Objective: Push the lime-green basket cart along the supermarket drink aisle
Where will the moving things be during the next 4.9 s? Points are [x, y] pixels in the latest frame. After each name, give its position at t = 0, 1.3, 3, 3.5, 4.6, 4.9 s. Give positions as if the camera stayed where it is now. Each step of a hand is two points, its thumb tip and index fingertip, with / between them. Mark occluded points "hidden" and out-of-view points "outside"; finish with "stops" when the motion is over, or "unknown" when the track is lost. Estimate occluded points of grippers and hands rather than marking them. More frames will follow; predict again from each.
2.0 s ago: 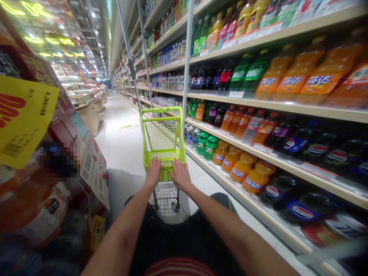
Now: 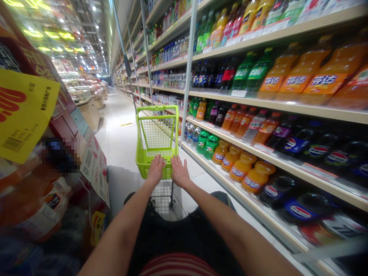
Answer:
lime-green shopping cart: [158, 147] [155, 146] [152, 147] [157, 145] [162, 141] [164, 141]
small white wipe: hidden [159, 157] [170, 156] [165, 155] [154, 154] [155, 156]
left hand: [161, 164]/[162, 159] [158, 161]/[153, 152] unknown

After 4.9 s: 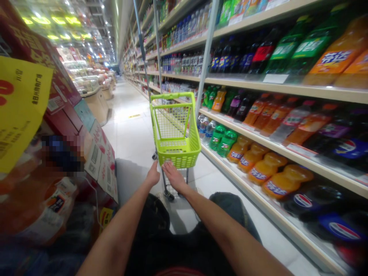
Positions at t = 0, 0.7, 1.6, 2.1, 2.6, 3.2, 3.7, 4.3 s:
lime-green shopping cart: [175, 138] [184, 137] [187, 136] [187, 135] [187, 136] [185, 133] [180, 131] [182, 132]
small white wipe: [165, 155] [166, 161] [183, 157] hidden hidden [193, 154] [184, 151] hidden
left hand: [159, 172]/[158, 160] [168, 160]/[174, 164] [173, 178]/[173, 167] [181, 178]/[181, 165] [185, 178]/[186, 164] [173, 166]/[175, 151] [164, 162]/[165, 148] [165, 163]/[166, 149]
right hand: [168, 172]/[161, 166] [170, 172]/[164, 163] [186, 167]/[179, 160] [192, 171]/[184, 166] [198, 173]/[190, 168] [198, 162]/[190, 156] [190, 162]/[182, 156] [193, 159]/[186, 152]

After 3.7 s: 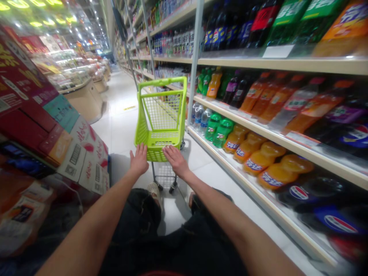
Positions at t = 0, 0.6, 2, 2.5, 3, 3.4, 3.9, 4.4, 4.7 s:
small white wipe: [166, 149] hidden hidden hidden [151, 152] [158, 153] hidden hidden hidden
left hand: [145, 162]/[146, 146] [146, 163]/[147, 147] [138, 174]/[138, 159] [135, 174]/[136, 159] [144, 174]/[145, 159] [150, 175]/[152, 160] [156, 173]/[158, 158] [160, 173]/[162, 157] [163, 171]/[166, 156]
right hand: [172, 160]/[163, 154] [176, 157]/[167, 150] [150, 165]/[145, 161] [148, 164]/[143, 159] [156, 162]/[149, 156] [164, 163]/[155, 156] [171, 166]/[163, 159] [176, 168]/[168, 161] [179, 159]/[171, 149]

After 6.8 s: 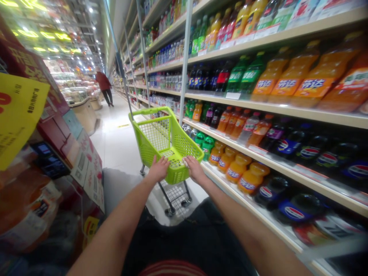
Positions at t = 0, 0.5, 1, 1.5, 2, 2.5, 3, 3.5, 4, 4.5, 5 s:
small white wipe: [185, 161] [179, 164] [185, 165] [196, 162] [197, 160] [192, 154] [185, 154] [181, 152] [176, 151] [159, 147] [151, 143]
left hand: [168, 171]/[171, 163] [168, 166]/[172, 158] [174, 174]/[178, 161] [173, 170]/[178, 156] [163, 166]/[166, 153] [159, 162]/[163, 149] [154, 161]/[157, 148] [152, 160]/[155, 147] [145, 159]/[147, 146] [138, 155]/[139, 142] [133, 149]/[137, 141]
right hand: [190, 167]/[184, 159] [177, 172]/[177, 162] [186, 171]/[184, 163] [197, 167]/[194, 158] [200, 166]/[197, 158] [195, 161]/[191, 153] [188, 162]/[183, 153] [182, 157]/[179, 149] [177, 157]/[173, 149] [161, 154]/[156, 145] [154, 151]/[149, 143]

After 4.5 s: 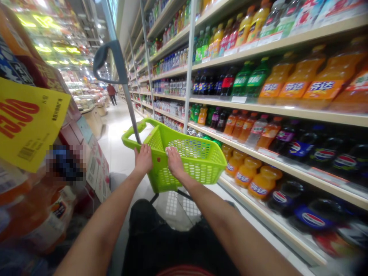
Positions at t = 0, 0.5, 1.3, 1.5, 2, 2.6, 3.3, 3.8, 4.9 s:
small white wipe: [168, 150] [161, 147] [183, 153] [194, 154] [219, 158] [216, 157] [199, 155] [187, 154] [147, 144]
left hand: [149, 158]/[149, 145] [145, 153]/[148, 145] [165, 163]/[168, 151] [166, 162]/[168, 150] [171, 164]/[174, 152] [172, 165]/[174, 152] [168, 166]/[170, 152] [165, 164]/[166, 151] [142, 154]/[138, 141]
right hand: [170, 157]/[166, 149] [163, 155]/[159, 146] [188, 162]/[182, 152] [197, 163]/[192, 154] [220, 165]/[216, 157] [219, 165]/[215, 157] [201, 163]/[196, 154] [190, 162]/[184, 153] [151, 153]/[145, 145]

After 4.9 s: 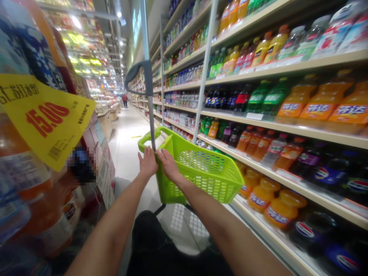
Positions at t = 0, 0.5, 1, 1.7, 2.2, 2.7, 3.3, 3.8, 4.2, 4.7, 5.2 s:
small white wipe: [159, 152] [144, 101] [147, 117] [148, 132] [150, 145] [152, 151] [152, 157] [159, 170] [165, 162] [177, 161] [187, 175]
left hand: [154, 162]/[152, 149] [146, 151]/[143, 135] [145, 149]/[141, 132] [143, 163]/[140, 147] [145, 166]/[142, 150] [146, 169]/[144, 153] [146, 175]/[144, 159] [151, 181]/[149, 166] [160, 181]/[159, 166] [167, 185]/[167, 170] [180, 193]/[180, 178]
right hand: [163, 161]/[157, 152] [150, 112]/[140, 103] [153, 129]/[143, 122] [154, 141]/[145, 134] [153, 154]/[146, 148] [154, 160]/[147, 154] [155, 169]/[148, 163] [162, 179]/[154, 174] [168, 173]/[160, 165] [180, 172]/[172, 164] [190, 184]/[182, 176]

